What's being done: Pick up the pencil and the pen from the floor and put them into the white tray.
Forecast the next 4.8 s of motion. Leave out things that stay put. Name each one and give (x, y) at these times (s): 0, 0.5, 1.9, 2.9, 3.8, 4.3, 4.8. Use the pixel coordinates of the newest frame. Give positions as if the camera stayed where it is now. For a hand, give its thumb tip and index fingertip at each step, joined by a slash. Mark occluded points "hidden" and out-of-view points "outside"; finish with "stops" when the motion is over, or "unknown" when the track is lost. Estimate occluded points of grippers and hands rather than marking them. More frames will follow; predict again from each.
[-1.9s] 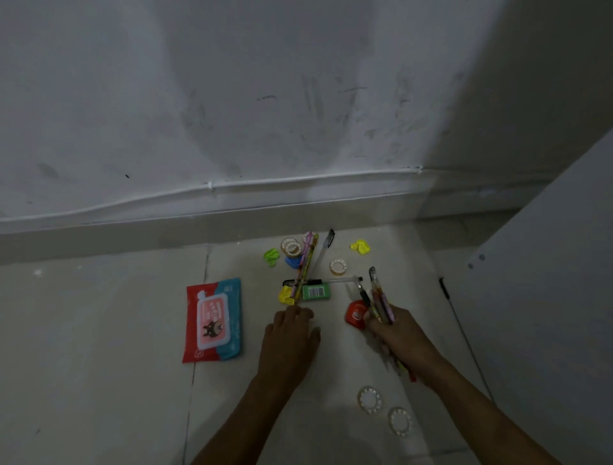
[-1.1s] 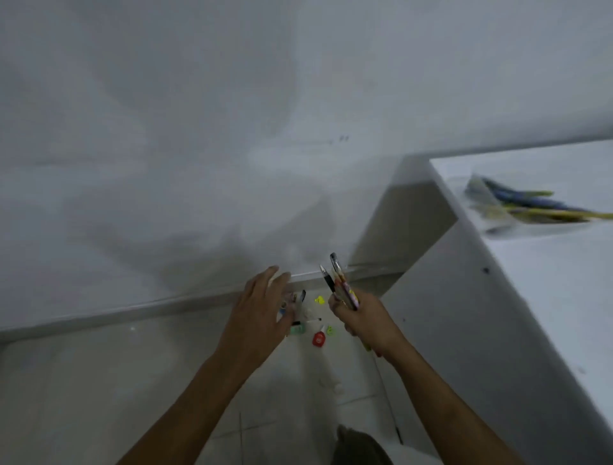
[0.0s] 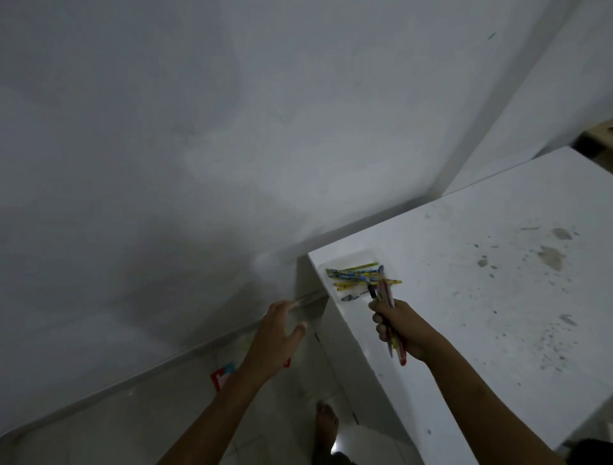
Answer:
bunch of pens and pencils: (387, 314) (373, 281) (362, 275) (356, 283) (360, 273) stops
left hand: (302, 324)/(299, 303) (332, 288)/(328, 275) (330, 293)/(330, 275) (344, 299)/(338, 279) (359, 304)/(356, 284) (356, 308)/(359, 286) (358, 297)/(356, 284)
right hand: (369, 306)/(374, 311) (359, 271)/(365, 275) (366, 281)/(354, 267) (375, 298)/(365, 277) (376, 297)/(369, 280) (369, 297)/(370, 278) (374, 276)/(368, 262)

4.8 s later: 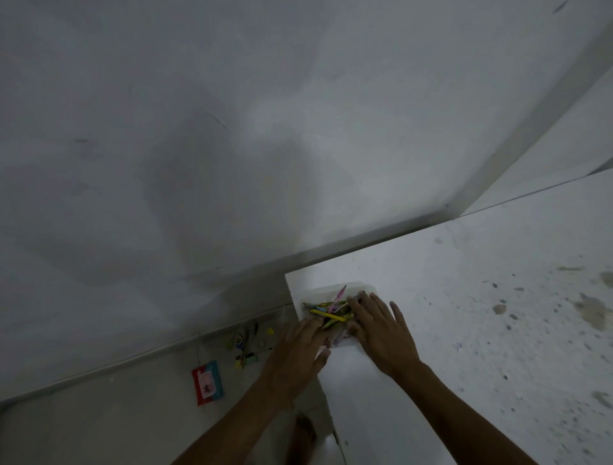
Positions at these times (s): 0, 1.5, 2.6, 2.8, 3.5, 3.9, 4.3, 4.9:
bunch of pens and pencils: (336, 313) (342, 316) (336, 310) (335, 312) (349, 320) (356, 319) (342, 319) (345, 315)
left hand: (328, 348)/(330, 327) (321, 334)/(318, 333) (331, 344)/(340, 326) (328, 349)/(336, 335) (325, 334)/(325, 327) (334, 335)/(334, 326) (306, 328)/(311, 321) (329, 346)/(339, 333)
right hand: (352, 322)/(351, 299) (367, 337)/(367, 327) (344, 318)/(342, 309) (351, 313)/(347, 308) (387, 318)/(380, 313) (388, 322)/(382, 314) (367, 329)/(361, 318) (364, 318)/(362, 307)

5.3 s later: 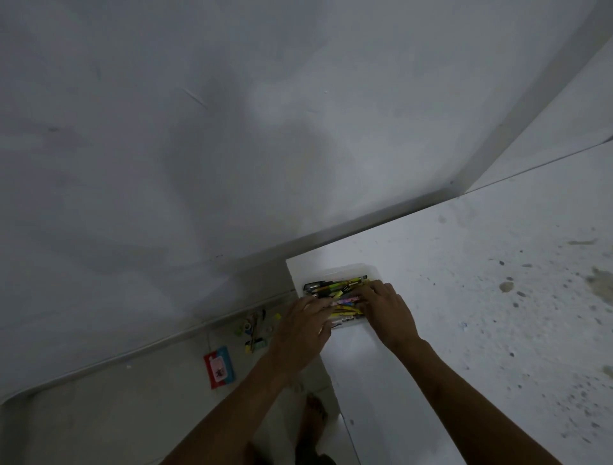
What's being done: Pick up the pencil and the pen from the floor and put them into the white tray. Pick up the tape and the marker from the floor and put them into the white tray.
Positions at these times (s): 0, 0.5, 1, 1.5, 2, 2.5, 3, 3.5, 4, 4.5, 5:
left hand: (327, 323)/(333, 310) (321, 327)/(322, 326) (321, 328)/(324, 315) (310, 323)/(313, 319) (303, 342)/(312, 319) (228, 398)/(237, 373) (155, 444)/(163, 423) (213, 386)/(213, 378) (225, 350)/(224, 345) (246, 341)/(246, 340) (250, 344)/(249, 341)
right hand: (359, 302)/(355, 293) (358, 317)/(359, 313) (353, 297)/(349, 290) (353, 318)/(355, 309) (353, 327)/(351, 320) (287, 391)/(285, 377) (214, 405)/(210, 396) (249, 365)/(245, 362) (252, 337)/(250, 337) (259, 328)/(256, 324) (262, 333)/(261, 332)

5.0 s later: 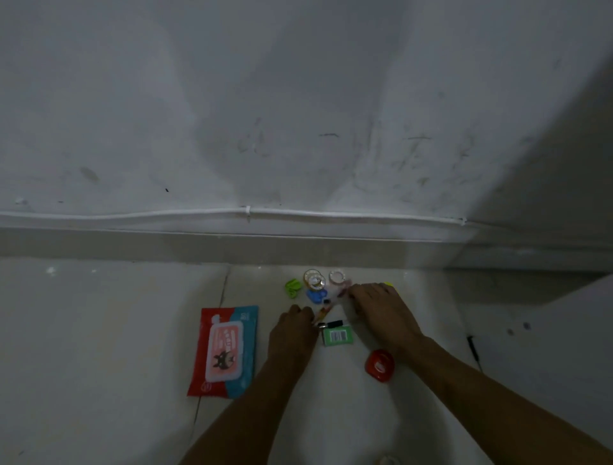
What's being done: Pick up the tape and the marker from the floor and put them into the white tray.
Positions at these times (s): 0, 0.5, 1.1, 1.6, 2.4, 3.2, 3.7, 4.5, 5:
pink and yellow pencils: (327, 309) (316, 287) (360, 320) (334, 316) (359, 327) (359, 328) (344, 326) (299, 333) (363, 351)
white pen with black cap: (359, 289) (368, 303) (370, 304) (367, 314) (362, 331) (362, 333) (344, 328) (299, 333) (367, 350)
clear pen with black cap: (334, 324) (334, 324) (334, 324) (330, 324) (349, 323) (353, 322) (341, 321) (297, 331) (365, 345)
left hand: (316, 320)/(312, 316) (301, 313)/(302, 317) (301, 323)/(293, 326) (283, 332)/(283, 312) (319, 284)/(334, 303) (335, 299)/(343, 308) (342, 289)/(352, 303) (323, 304)/(316, 316) (369, 370)/(354, 366)
right hand: (358, 302)/(353, 301) (344, 281)/(339, 291) (356, 293)/(346, 302) (349, 323)/(340, 310) (336, 310)/(348, 333) (329, 325)/(330, 325) (321, 323)/(312, 317) (349, 354)/(350, 364) (400, 413)/(407, 393)

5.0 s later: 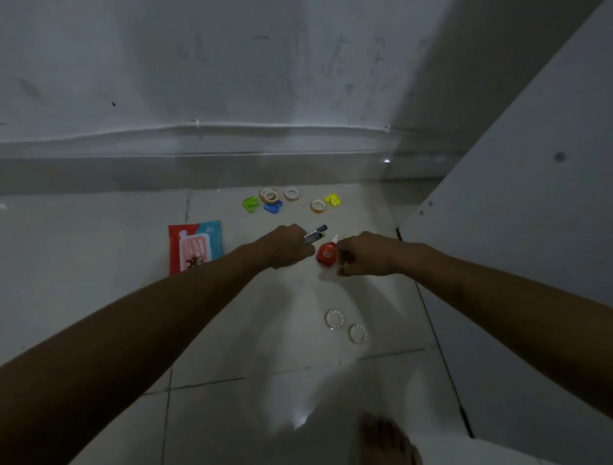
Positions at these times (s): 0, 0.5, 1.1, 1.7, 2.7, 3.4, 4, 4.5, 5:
pink and yellow pencils: (310, 239) (320, 262) (285, 238) (262, 244) (246, 201) (240, 200) (228, 199) (221, 115) hidden
white pen with black cap: (312, 235) (322, 259) (287, 235) (261, 242) (245, 197) (238, 197) (226, 196) (217, 112) hidden
clear pen with black cap: (312, 237) (322, 261) (287, 237) (259, 244) (244, 199) (238, 199) (225, 198) (216, 115) hidden
patterned tape roll: (334, 318) (334, 318) (310, 266) (282, 203) (257, 198) (250, 197) (240, 200) (233, 112) hidden
patterned tape roll: (357, 334) (351, 315) (323, 265) (289, 203) (258, 200) (252, 199) (243, 203) (241, 111) hidden
small tape roll: (292, 194) (292, 194) (292, 194) (292, 194) (292, 194) (288, 194) (279, 189) (271, 70) hidden
stacked small tape rolls: (269, 196) (269, 196) (269, 196) (269, 196) (269, 196) (269, 196) (269, 194) (264, 84) hidden
left hand: (313, 247)/(303, 248) (319, 269)/(307, 266) (283, 244)/(274, 240) (286, 183)/(285, 211) (266, 197)/(261, 209) (257, 196)/(255, 208) (243, 190)/(245, 204) (246, 116)/(240, 130) unknown
right hand: (337, 272)/(343, 261) (350, 335)/(344, 308) (327, 315)/(310, 304) (278, 214)/(293, 176) (314, 212)/(309, 201) (296, 199)/(290, 192) (275, 196)/(276, 189) (256, 130)/(259, 137) unknown

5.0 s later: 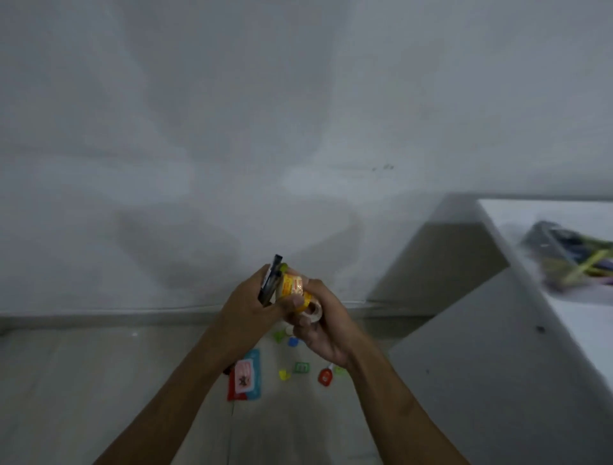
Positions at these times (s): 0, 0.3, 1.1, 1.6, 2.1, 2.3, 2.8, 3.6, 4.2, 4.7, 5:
pink and yellow pencils: (273, 283) (278, 209) outside outside outside outside outside outside outside outside outside
white pen with black cap: (269, 282) (268, 206) outside (612, 211) (612, 243) outside outside outside (568, 231) outside outside
clear pen with black cap: (267, 284) (262, 211) outside (611, 213) (611, 245) outside outside outside (570, 235) outside outside
patterned tape roll: (287, 286) (306, 237) outside outside outside outside stops
patterned tape roll: (294, 290) (317, 248) outside outside outside outside outside stops
small tape roll: (304, 300) (335, 275) outside outside outside stops
small tape roll: (307, 305) (353, 271) outside outside outside outside stops
stacked small tape rolls: (312, 310) (363, 297) outside outside outside outside stops
left hand: (303, 296)/(299, 282) (353, 237)/(336, 219) outside outside outside outside outside outside (567, 198)/(586, 206) outside outside
right hand: (298, 282)/(276, 278) (340, 198)/(280, 210) outside outside outside outside outside outside outside outside outside

